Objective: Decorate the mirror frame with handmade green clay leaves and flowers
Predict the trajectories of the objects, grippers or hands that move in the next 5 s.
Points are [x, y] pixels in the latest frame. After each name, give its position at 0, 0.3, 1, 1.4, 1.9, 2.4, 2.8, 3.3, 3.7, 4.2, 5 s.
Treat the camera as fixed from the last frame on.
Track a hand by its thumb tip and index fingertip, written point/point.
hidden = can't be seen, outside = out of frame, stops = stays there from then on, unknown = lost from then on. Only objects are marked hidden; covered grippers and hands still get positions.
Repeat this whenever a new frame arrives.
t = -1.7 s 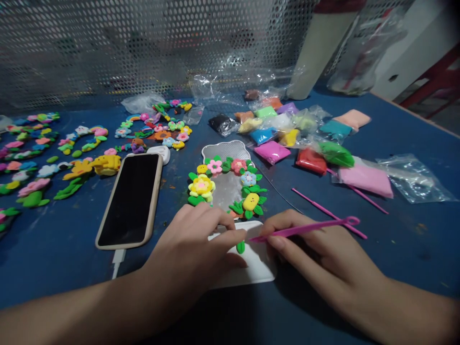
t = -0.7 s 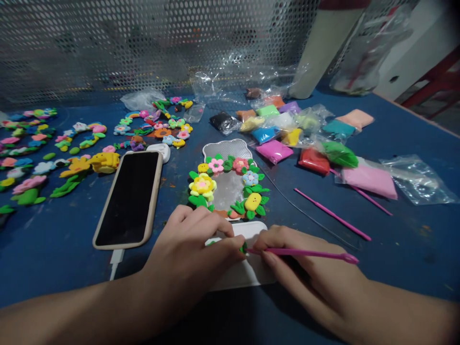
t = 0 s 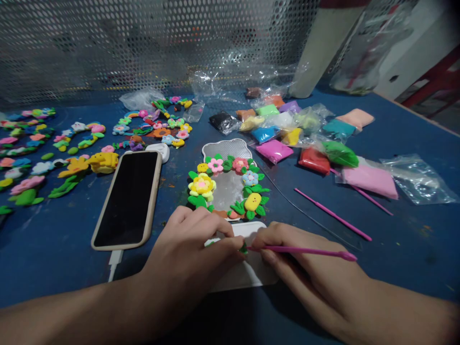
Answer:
pink plastic clay knife: [302, 250] [299, 250] [297, 244] [296, 245] [296, 240] [295, 242] [303, 238] [311, 232] [304, 245] [296, 244] [297, 244]
right hand: [271, 255]/[259, 266] [269, 254]/[256, 264] [267, 249]/[252, 257] [267, 249]/[257, 264] [269, 245]/[250, 256] [267, 248]/[250, 256] [272, 244]/[255, 252] [277, 242]/[261, 247] [273, 251]/[257, 263] [267, 249]/[254, 259] [266, 250]/[250, 260]

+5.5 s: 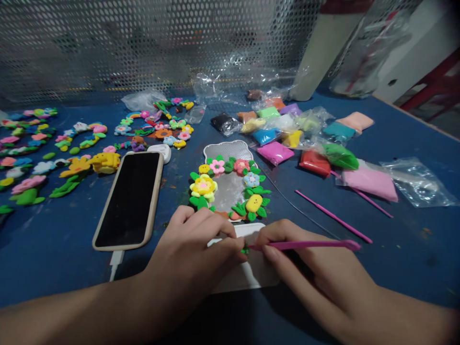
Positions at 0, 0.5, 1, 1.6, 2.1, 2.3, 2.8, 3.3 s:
pink plastic clay knife: [303, 244] [298, 249] [310, 252] [298, 257] [317, 248] [297, 213] stops
green clay leaf: [245, 250] [244, 247] [246, 247] [246, 246] [243, 249] [243, 249] [246, 265] [251, 294]
left hand: [242, 247]/[243, 253] [244, 249]/[239, 253] [245, 251]/[239, 255] [241, 249]/[238, 257] [246, 266]/[222, 269] [240, 271]/[214, 282] [247, 295]/[217, 279] [262, 315]/[248, 316]
right hand: [272, 251]/[257, 261] [267, 252]/[252, 266] [269, 254]/[256, 262] [266, 259]/[255, 272] [332, 246]/[291, 224] [278, 256]/[253, 246] [250, 258]/[247, 276] [249, 309]/[238, 306]

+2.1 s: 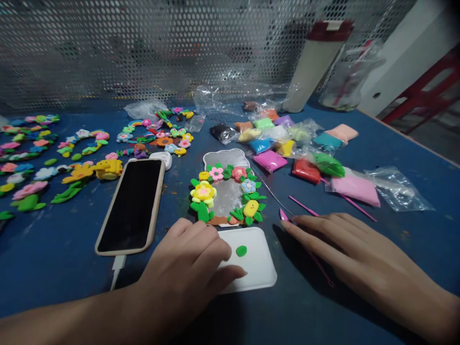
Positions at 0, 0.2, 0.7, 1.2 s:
pink plastic clay knife: [308, 249] [289, 217] stops
green clay leaf: [241, 251] [241, 251] [244, 264] [249, 287]
left hand: [244, 266]/[222, 270] [239, 271]/[215, 283] [246, 291]/[218, 279] [259, 301]/[247, 309]
right hand: [322, 247]/[285, 227] [273, 256]/[251, 249] [248, 258]/[245, 275] [248, 300]/[238, 298]

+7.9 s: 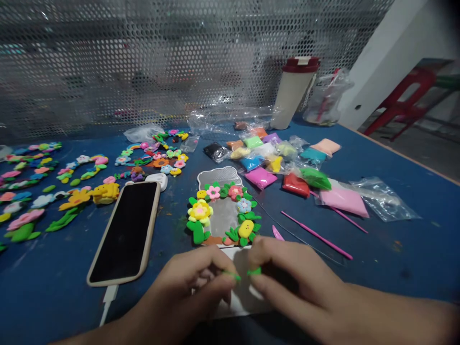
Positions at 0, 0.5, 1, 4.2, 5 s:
small green clay piece: [236, 278] [216, 282] hidden [212, 275] [212, 275]
green clay leaf: [254, 272] [267, 254] [256, 247] [246, 273] [249, 254]
left hand: [238, 277]/[230, 295] [229, 285]/[219, 288] [220, 290]/[231, 278] unknown
right hand: [256, 273]/[255, 289] [249, 262]/[255, 266] [254, 251]/[246, 257] [248, 277]/[236, 277] [257, 253]/[259, 261]

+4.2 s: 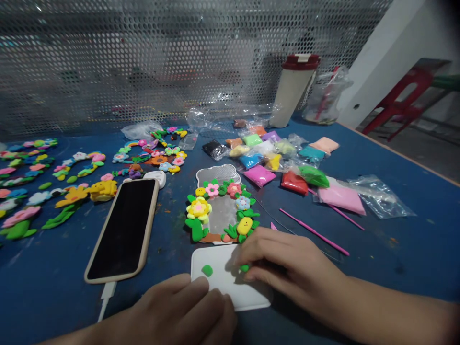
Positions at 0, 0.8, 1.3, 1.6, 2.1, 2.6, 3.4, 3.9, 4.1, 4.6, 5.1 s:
green clay leaf: [244, 268] [247, 250] [249, 237] [250, 242] [249, 246] [234, 248] [254, 251] [248, 242] [247, 243] [249, 245] [239, 262]
right hand: [246, 273]/[235, 273] [255, 249]/[258, 256] [259, 229]/[249, 242] [252, 257]/[244, 251] [252, 255]/[243, 256] [257, 221]/[242, 249] [250, 261]/[243, 260] [254, 239]/[255, 263] [253, 242]/[245, 256] [253, 246]/[246, 258] [245, 262]/[243, 270]

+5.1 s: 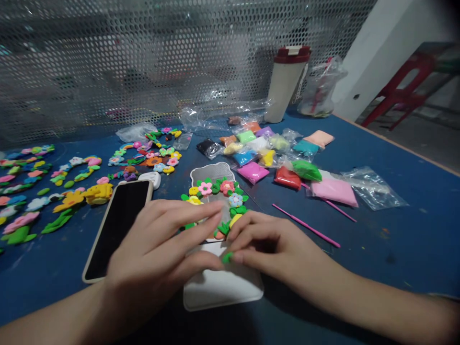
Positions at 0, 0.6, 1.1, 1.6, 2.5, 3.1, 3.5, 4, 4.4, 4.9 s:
pink plastic clay knife: hidden hidden [273, 232] [270, 239] [230, 263] [230, 265] [240, 253] [252, 239] [289, 255] [278, 266]
left hand: [221, 254]/[224, 223] [204, 257]/[214, 250] [227, 268]/[229, 260] [223, 264]/[225, 252] [218, 267]/[223, 246] [218, 260]/[221, 248] [218, 259]/[223, 262] [221, 259]/[232, 262] [227, 269]/[228, 256] [224, 267]/[227, 260]
right hand: [233, 257]/[231, 265] [235, 253]/[231, 264] [281, 240]/[278, 242] [278, 234]/[281, 250] [250, 267]/[232, 269] [250, 266]/[243, 281] [237, 258]/[240, 283] [268, 242]/[262, 250] [275, 233]/[258, 232] [254, 265]/[237, 272]

